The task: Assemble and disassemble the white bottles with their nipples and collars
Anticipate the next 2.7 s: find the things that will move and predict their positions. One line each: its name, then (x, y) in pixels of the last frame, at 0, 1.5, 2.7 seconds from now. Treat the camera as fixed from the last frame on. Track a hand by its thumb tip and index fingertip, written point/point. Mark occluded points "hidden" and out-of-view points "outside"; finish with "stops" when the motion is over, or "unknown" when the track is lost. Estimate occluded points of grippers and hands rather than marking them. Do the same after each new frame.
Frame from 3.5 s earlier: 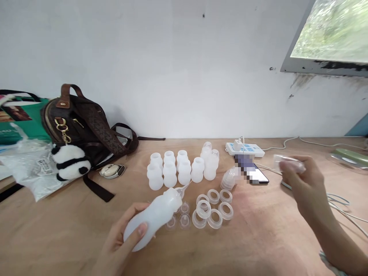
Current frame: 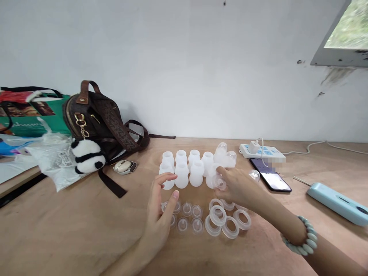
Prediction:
translucent screw collar: (220, 182) (203, 218) (233, 199)
clear silicone nipple: hidden (211, 219) (159, 216)
left hand: (173, 190)/(176, 179) (211, 216)/(211, 222) (160, 205)/(158, 213)
right hand: (223, 188)/(222, 185) (213, 225)/(206, 224) (239, 204)/(229, 195)

